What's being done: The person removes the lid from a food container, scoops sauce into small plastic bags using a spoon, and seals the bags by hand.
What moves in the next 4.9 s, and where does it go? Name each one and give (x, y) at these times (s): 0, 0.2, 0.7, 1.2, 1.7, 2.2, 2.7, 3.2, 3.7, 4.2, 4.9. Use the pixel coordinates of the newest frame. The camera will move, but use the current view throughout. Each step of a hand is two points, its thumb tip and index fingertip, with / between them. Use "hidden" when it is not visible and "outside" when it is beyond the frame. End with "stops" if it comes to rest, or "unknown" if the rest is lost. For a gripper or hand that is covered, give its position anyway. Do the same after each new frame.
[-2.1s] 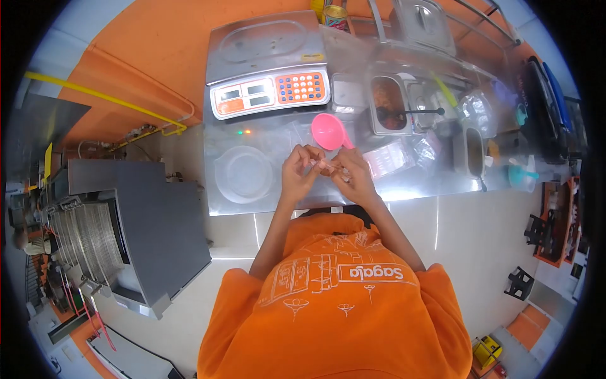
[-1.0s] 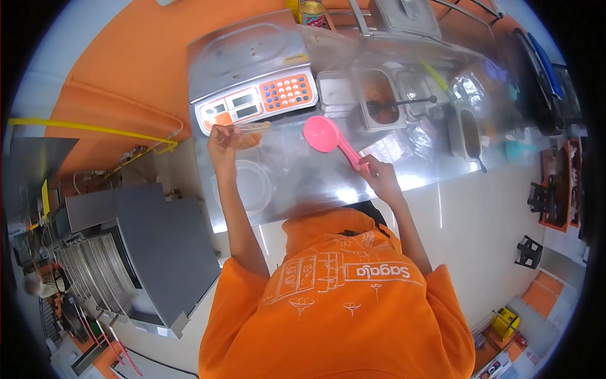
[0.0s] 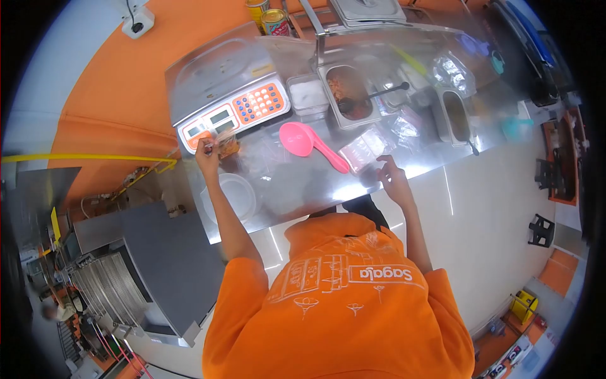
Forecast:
small clear plastic sauce bag: (227, 145) (226, 145) (233, 137) (356, 134) (349, 131) (348, 130) (347, 138) (332, 143) (222, 151) (234, 147) (234, 147)
left hand: (217, 141)/(212, 142) (215, 141)/(209, 142) (233, 138)/(225, 137) (363, 129)/(349, 117) (352, 116)/(337, 112) (346, 112)/(332, 108) (337, 120)/(325, 115) (329, 129)/(317, 127) (217, 146)/(205, 147) (298, 147)/(299, 143) (403, 134)/(393, 111)
right hand: (379, 171)/(380, 160) (386, 173)/(386, 163) (384, 175)/(384, 166) (370, 133)/(364, 128) (366, 122)/(362, 123) (364, 112)/(361, 115) (362, 119)/(365, 132) (380, 126)/(380, 130) (407, 144)/(403, 131) (413, 147)/(422, 131) (408, 143)/(420, 128)

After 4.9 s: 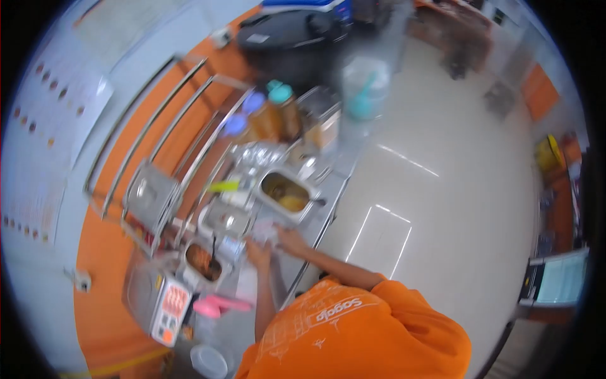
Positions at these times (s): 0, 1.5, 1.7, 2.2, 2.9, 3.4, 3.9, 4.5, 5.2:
small clear plastic sauce bag: (266, 233) (219, 280) (211, 282) (220, 287) (231, 290) (237, 292) (210, 285) (207, 290) (196, 281)
left hand: (269, 243)/(248, 235) (211, 278)/(208, 270) (211, 281)/(198, 273) (219, 283)/(212, 283) (236, 298)/(241, 304) (239, 300)/(243, 304) (216, 285)/(208, 290) (205, 293)/(199, 297) (201, 292)/(197, 294)
right hand: (278, 246)/(275, 225) (230, 281)/(230, 279) (226, 287)/(228, 285) (225, 285)/(227, 283) (240, 298)/(241, 292) (246, 303)/(247, 297) (226, 290)/(227, 289) (212, 289)/(206, 279) (211, 287)/(206, 278)

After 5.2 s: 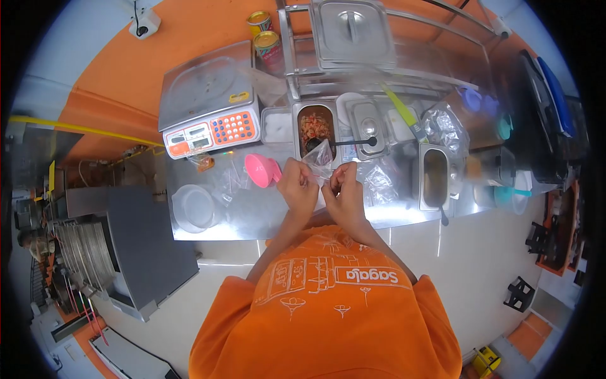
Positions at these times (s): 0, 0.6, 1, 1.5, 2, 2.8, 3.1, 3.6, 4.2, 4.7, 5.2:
small clear plastic sauce bag: (320, 161) (330, 172) (329, 174) (292, 168) (279, 162) (278, 162) (274, 161) (287, 157) (297, 142) (314, 145) (322, 146)
black long-handled spoon: (343, 143) (343, 143) (343, 143) (337, 141) (335, 153) (340, 150) (343, 147) (344, 151) (364, 130) (365, 126) (351, 154)
left hand: (308, 174)/(306, 175) (336, 185)/(328, 171) (338, 188)/(333, 164) (307, 167)/(293, 149) (293, 159)/(279, 149) (288, 161)/(278, 148) (286, 159)/(275, 145) (292, 158)/(288, 142) (304, 144)/(299, 126) (321, 156)/(316, 132) (333, 164)/(323, 132)
right hand: (326, 183)/(336, 173) (339, 167)/(350, 154) (329, 173)/(340, 153) (350, 134)/(349, 131) (340, 149)/(340, 152) (349, 139)/(345, 149) (366, 134)/(355, 142) (364, 138)/(355, 146) (402, 122)/(392, 128) (397, 108)/(385, 118) (358, 160)/(357, 159)

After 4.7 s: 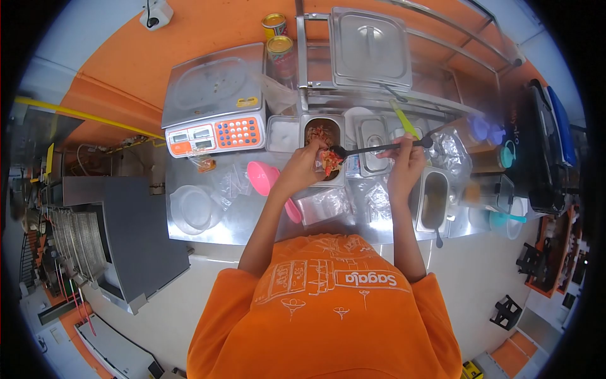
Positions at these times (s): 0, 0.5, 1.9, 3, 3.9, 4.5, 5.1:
small clear plastic sauce bag: (320, 161) (327, 162) (333, 149) (303, 149) (273, 153) (305, 144) (323, 144)
black long-handled spoon: (373, 149) (359, 180) (391, 162) (385, 147) (347, 154) (376, 143) (364, 173)
left hand: (326, 173)/(324, 148) (337, 182)/(330, 148) (348, 163)/(338, 138) (319, 156)/(302, 136) (291, 151)/(274, 138) (315, 149)/(306, 130) (340, 154)/(329, 126)
right hand: (408, 135)/(394, 143) (367, 190)/(365, 187) (430, 180)/(413, 172) (423, 161)/(409, 159) (353, 149)/(351, 153) (418, 140)/(400, 144) (385, 214)/(382, 193)

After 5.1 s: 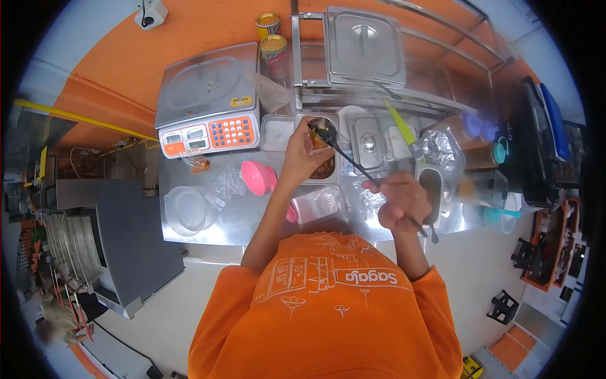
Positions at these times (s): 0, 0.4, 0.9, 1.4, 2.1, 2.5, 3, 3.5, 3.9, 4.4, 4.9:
small clear plastic sauce bag: (318, 141) (318, 140) (306, 141) (290, 157) (349, 210) (335, 218) (296, 218) (254, 222) (230, 223) (188, 194) (200, 166)
black long-handled spoon: (361, 170) (366, 164) (377, 137) (309, 178) stops
left hand: (335, 152)/(324, 123) (339, 153)/(329, 120) (321, 149)/(316, 127) (283, 158)/(285, 128) (340, 201)/(335, 196) (326, 217)/(326, 213) (279, 224)/(277, 220) (232, 227)/(231, 223) (210, 229)/(207, 226) (166, 187)/(170, 187) (207, 189)/(202, 178)
right hand: (384, 208)/(379, 187) (406, 204)/(392, 183) (427, 150)/(408, 147) (354, 186)/(350, 170) (370, 216)/(367, 210) (360, 231)/(357, 229) (308, 235)/(312, 234) (242, 234)/(247, 235) (210, 229)/(215, 230) (251, 223)/(252, 216) (336, 239)/(337, 224)

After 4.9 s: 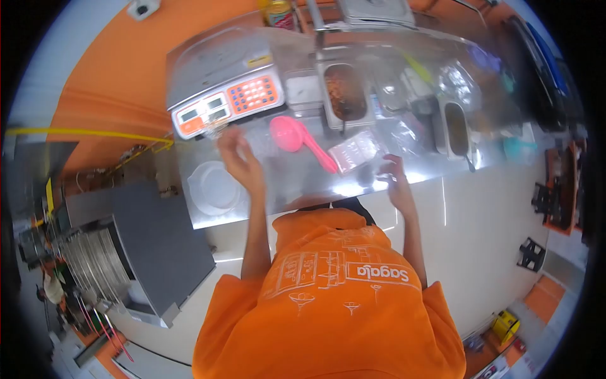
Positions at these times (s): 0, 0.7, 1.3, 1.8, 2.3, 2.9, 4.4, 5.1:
small clear plastic bag: hidden hidden (429, 135) (415, 150) (406, 158) (393, 160) (397, 162) (359, 168)
left hand: (246, 138)/(237, 130) (419, 134)/(414, 121) (413, 129)/(416, 126) (409, 147)/(410, 144) (413, 158)/(404, 147) (392, 166)/(390, 165) (386, 164)/(384, 159) (365, 167)/(359, 149)
right hand: (385, 177)/(383, 160) (455, 177)/(437, 172) (443, 149)/(447, 135) (421, 154)/(418, 151) (411, 157)/(410, 157) (392, 171)/(394, 171) (407, 171)/(414, 164) (368, 162)/(374, 140)

